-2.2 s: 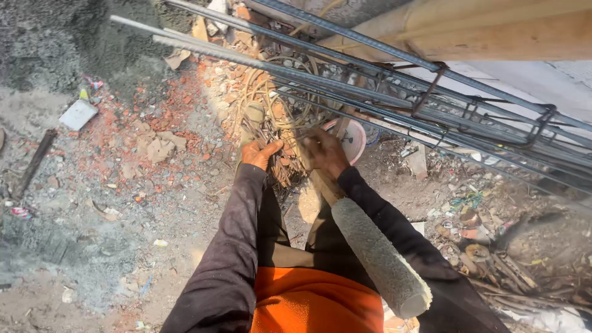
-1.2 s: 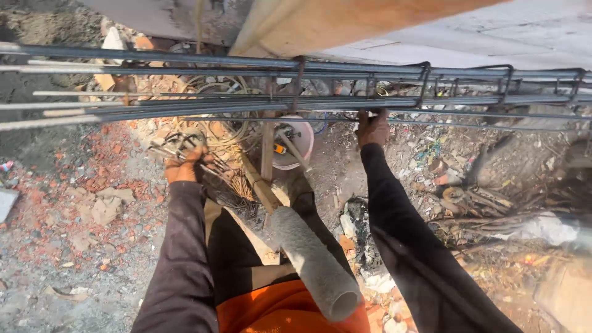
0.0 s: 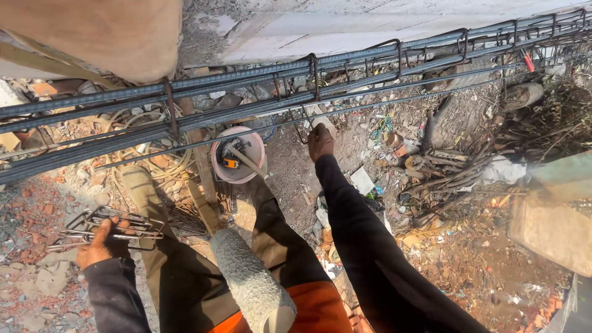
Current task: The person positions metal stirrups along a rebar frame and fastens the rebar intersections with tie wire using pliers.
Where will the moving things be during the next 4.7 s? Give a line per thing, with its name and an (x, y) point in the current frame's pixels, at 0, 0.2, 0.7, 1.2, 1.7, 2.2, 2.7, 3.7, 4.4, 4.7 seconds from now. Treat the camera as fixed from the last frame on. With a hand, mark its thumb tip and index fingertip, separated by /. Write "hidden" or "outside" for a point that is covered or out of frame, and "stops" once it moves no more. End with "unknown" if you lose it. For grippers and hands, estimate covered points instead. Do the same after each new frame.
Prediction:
bunch of metal stirrups: (109, 230) (113, 231) (113, 236) (120, 226) (126, 177) (119, 172) (145, 240) (136, 262) (145, 237) (140, 235)
rectangular metal stirrup: (306, 124) (309, 119) (306, 108) (318, 121) (316, 125) (317, 128) (323, 154) (324, 157) (322, 136) (321, 134)
long thin rebar rod: (319, 116) (319, 116) (319, 116) (319, 116) (319, 116) (323, 114) (322, 151) (332, 165) (330, 152) (330, 151)
bunch of thin rebar rods: (314, 100) (314, 100) (314, 100) (314, 100) (314, 100) (322, 107) (319, 137) (323, 137) (321, 115) (321, 114)
left hand: (107, 222)/(106, 221) (110, 222)/(108, 221) (110, 227)/(106, 229) (125, 220)/(122, 220) (111, 176)/(115, 170) (99, 166)/(108, 165) (128, 230)/(131, 235) (118, 246)/(130, 243) (137, 229)/(133, 225) (136, 225)/(132, 224)
right hand: (312, 132)/(314, 131) (320, 116)/(322, 114) (303, 102)/(305, 106) (307, 100)/(315, 89) (316, 119)/(319, 118) (321, 119)/(319, 122) (330, 150)/(327, 156) (342, 158)/(342, 158) (317, 141)/(320, 141) (317, 133)/(319, 137)

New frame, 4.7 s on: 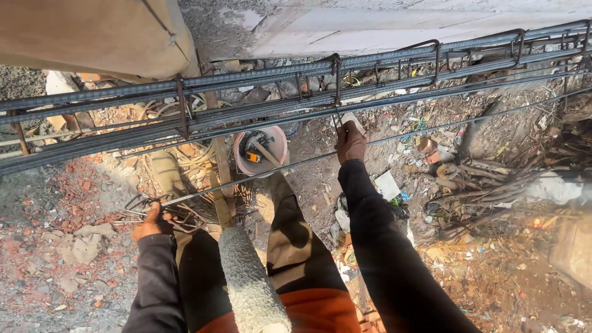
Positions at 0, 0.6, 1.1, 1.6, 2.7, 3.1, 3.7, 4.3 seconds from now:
bunch of metal stirrups: (159, 215) (163, 213) (162, 213) (154, 220) (119, 225) (118, 245) (89, 231) (80, 220)
rectangular metal stirrup: (344, 130) (334, 134) (326, 131) (318, 127) (307, 135) stops
rectangular metal stirrup: hidden hidden hidden hidden hidden hidden (61, 216) (58, 196)
long thin rebar rod: (352, 148) (350, 148) (350, 146) (334, 147) (317, 151) (317, 151) hidden hidden
bunch of thin rebar rods: (347, 109) (330, 102) stops
left hand: (156, 204)/(153, 203) (159, 204)/(155, 204) (156, 202)/(152, 202) (150, 208)/(138, 211) (128, 225)/(130, 218) (112, 240)/(116, 235) (110, 223)/(105, 219) (107, 210)/(104, 215)
right hand: (339, 128)/(342, 132) (346, 146)/(351, 137) (328, 146)/(329, 144) (296, 138)/(297, 138) (133, 222)/(138, 214) (122, 211)/(131, 213) (116, 202)/(114, 191) (97, 167)/(103, 174)

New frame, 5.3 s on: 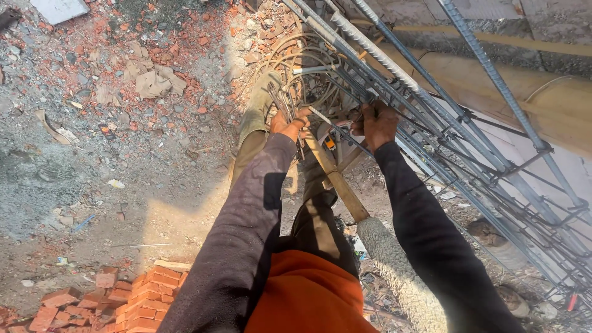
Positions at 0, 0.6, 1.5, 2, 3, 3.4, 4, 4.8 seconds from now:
bunch of metal stirrups: (288, 113) (288, 127) (289, 121) (260, 113) (275, 113) (266, 122) (274, 127) (286, 132)
rectangular metal stirrup: (363, 116) (405, 179) (416, 177) stops
rectangular metal stirrup: hidden hidden (310, 123) (308, 98) (322, 91) (324, 104) (358, 147) (412, 180)
long thin rebar rod: (407, 185) (432, 205) (443, 209) (443, 209) (443, 209) (443, 209) (443, 207) (459, 222)
left hand: (307, 115)/(302, 108) (302, 134)/(299, 125) (303, 130)/(303, 126) (270, 117)/(269, 114) (291, 113)/(287, 105) (282, 124)/(278, 116) (289, 129)/(288, 120) (299, 129)/(296, 123)
right hand: (365, 103)/(361, 108) (430, 172)/(427, 175) (323, 135)/(326, 130) (329, 120)/(324, 108) (339, 104)/(325, 100) (327, 103)/(320, 108) (363, 142)/(357, 144) (413, 190)/(411, 193)

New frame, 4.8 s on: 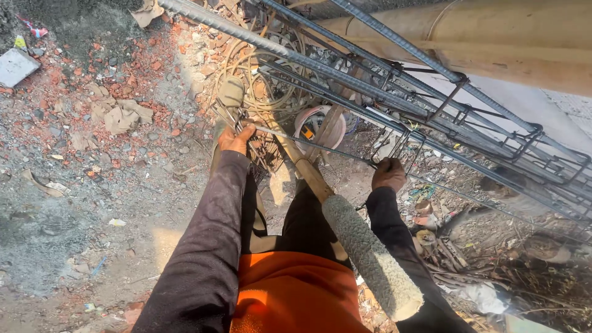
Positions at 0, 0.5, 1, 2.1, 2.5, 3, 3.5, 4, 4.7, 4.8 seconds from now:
bunch of metal stirrups: (240, 131) (224, 135) (225, 132) (245, 129) (231, 126) (178, 121) (222, 144) (242, 122) (239, 118) (242, 106)
rectangular metal stirrup: hidden hidden (254, 139) (270, 122) (279, 112) (283, 89) (274, 76) (271, 70) (273, 71) (273, 75)
long thin rebar rod: (412, 177) (398, 174) (398, 174) (398, 174) (398, 174) (398, 174) (398, 174) (398, 174) (291, 134) (293, 125)
bunch of thin rebar rods: (412, 135) (412, 135) (412, 135) (412, 135) (412, 135) (412, 135) (412, 135) (412, 135) (392, 115) (393, 116)
left hand: (252, 125)/(248, 120) (225, 129)/(228, 122) (221, 137)/(240, 119) (269, 120)/(274, 131) (229, 121)/(227, 122) (176, 121)/(180, 119) (229, 133)/(229, 132) (254, 119)/(250, 107) (255, 114)/(251, 113) (260, 107)/(256, 105)
right hand: (388, 158)/(387, 161) (339, 140)/(338, 139) (251, 140)/(253, 128) (269, 127)/(271, 111) (278, 127)/(283, 116) (272, 87)/(273, 94) (259, 74)/(263, 82) (250, 69)/(259, 77) (257, 66)/(260, 72) (256, 57)/(257, 60)

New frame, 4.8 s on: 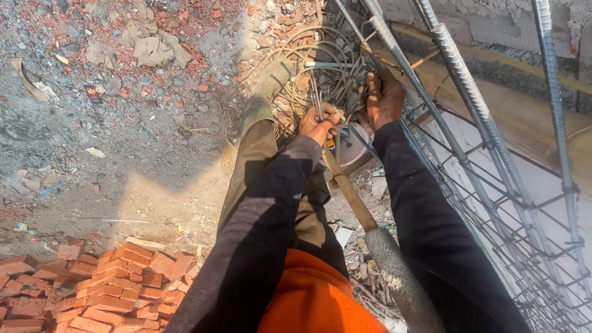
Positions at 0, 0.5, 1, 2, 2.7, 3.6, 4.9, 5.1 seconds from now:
bunch of metal stirrups: (318, 106) (315, 102) (326, 126) (296, 141) (339, 158) (316, 134) (253, 125) (271, 124)
rectangular metal stirrup: (359, 91) (358, 90) (365, 116) (382, 178) (400, 179) stops
rectangular metal stirrup: hidden hidden hidden hidden hidden (334, 162) (379, 160) (403, 164)
long thin rebar rod: (372, 151) (370, 146) (374, 152) (423, 232) (430, 227) stops
bunch of thin rebar rods: (430, 166) (434, 166) (435, 176) (441, 196) stops
left hand: (336, 115)/(331, 111) (335, 114)/(330, 110) (339, 143)/(334, 136) (310, 144)/(300, 139) (342, 155)/(339, 141) (326, 138)/(328, 129) (251, 117)/(251, 113) (270, 117)/(270, 115)
right hand: (368, 73)/(364, 75) (371, 65)/(367, 76) (383, 101)/(379, 110) (413, 184)/(411, 186) (373, 178)/(372, 171) (339, 162)/(331, 157) (383, 162)/(382, 153) (419, 154)/(410, 148)

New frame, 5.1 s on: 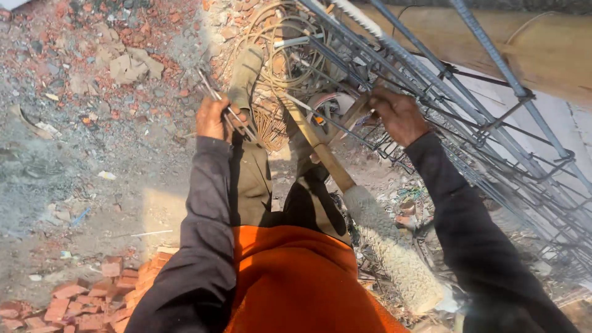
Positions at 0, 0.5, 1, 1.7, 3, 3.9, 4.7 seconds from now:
bunch of metal stirrups: (227, 106) (247, 113) (253, 94) (264, 89) (271, 85) (260, 101) (279, 91)
rectangular metal stirrup: (363, 116) (309, 103) (292, 67) (301, 63) (360, 106) (392, 135) (374, 125)
long thin rebar rod: (402, 165) (402, 165) (369, 145) (376, 141) (431, 170) (431, 178) (426, 178)
bunch of thin rebar rods: (444, 153) (444, 153) (390, 97) (345, 47) (425, 140) stops
left hand: (223, 100)/(224, 98) (249, 105)/(252, 103) (265, 91)/(261, 89) (277, 83)/(271, 82) (277, 89)/(274, 76) (266, 104)/(261, 93) (285, 97)/(286, 89)
right hand: (376, 101)/(367, 97) (312, 91)/(311, 89) (289, 67)/(294, 61) (306, 57)/(317, 39) (351, 110)/(353, 105) (388, 133)/(396, 129) (310, 126)/(317, 123)

